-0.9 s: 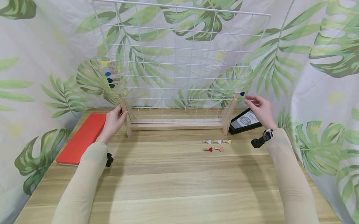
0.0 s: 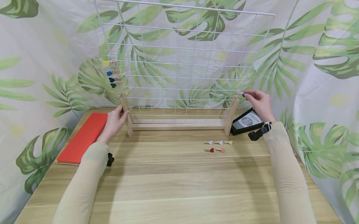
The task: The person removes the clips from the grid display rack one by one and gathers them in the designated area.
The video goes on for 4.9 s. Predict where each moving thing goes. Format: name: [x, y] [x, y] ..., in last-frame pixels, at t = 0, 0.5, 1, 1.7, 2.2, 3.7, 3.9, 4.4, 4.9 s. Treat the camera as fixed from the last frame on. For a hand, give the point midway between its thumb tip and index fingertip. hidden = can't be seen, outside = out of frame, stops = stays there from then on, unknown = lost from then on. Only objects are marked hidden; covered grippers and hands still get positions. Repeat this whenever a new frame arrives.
navy heart clip: [242, 94] [242, 94] [245, 94] [246, 112] [237, 137] [231, 152] stops
right hand: [237, 93] [238, 93] [240, 94] [241, 112] [232, 136] [229, 144] [230, 139] [233, 121] [232, 105]

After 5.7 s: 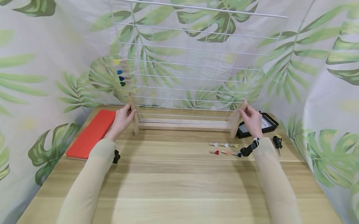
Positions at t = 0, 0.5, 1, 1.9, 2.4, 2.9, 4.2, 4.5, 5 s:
yellow heart clip: [118, 62] [118, 62] [118, 62] [119, 62] [120, 61] [116, 60] [133, 137] [137, 140] [140, 141]
left hand: [130, 110] [127, 102] [110, 81] [111, 62] [111, 62] [108, 60] [125, 136] [129, 138] [132, 140]

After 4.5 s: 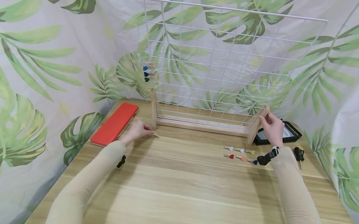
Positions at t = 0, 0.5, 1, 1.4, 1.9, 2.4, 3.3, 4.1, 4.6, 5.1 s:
lavender heart clip: [147, 63] [147, 63] [147, 63] [147, 63] [147, 63] [147, 64] [148, 62] [139, 77] [149, 110] [166, 129]
left hand: [147, 132] [150, 134] [150, 135] [148, 131] [133, 83] [138, 64] [139, 61] [131, 77] [141, 109] [157, 129]

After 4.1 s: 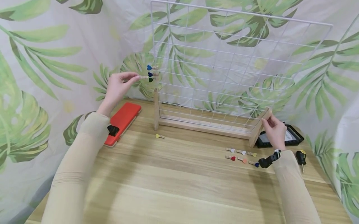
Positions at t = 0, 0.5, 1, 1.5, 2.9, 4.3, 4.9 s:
lavender heart clip: [143, 77] [152, 110] [168, 129] [171, 139] stops
left hand: [135, 77] [144, 109] [159, 129] [164, 138] [157, 120] [144, 68] [141, 65]

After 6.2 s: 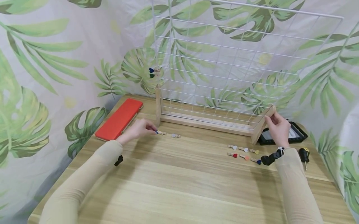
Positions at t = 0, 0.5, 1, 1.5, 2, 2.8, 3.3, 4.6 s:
navy heart clip: [154, 70] [154, 70] [154, 70] [154, 70] [154, 70] [155, 71] [154, 70] [162, 115]
left hand: [151, 132] [152, 137] [152, 137] [148, 124] [141, 79] [146, 69] [146, 69] [154, 115]

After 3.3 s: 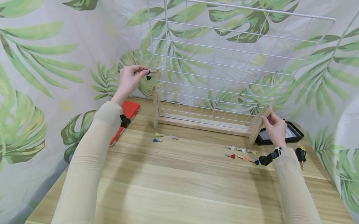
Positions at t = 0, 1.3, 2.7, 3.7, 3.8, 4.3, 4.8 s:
navy heart clip: [151, 72] [160, 117] [172, 141] stops
left hand: [142, 71] [151, 117] [163, 140] [139, 84] [140, 80] [143, 77] [143, 78]

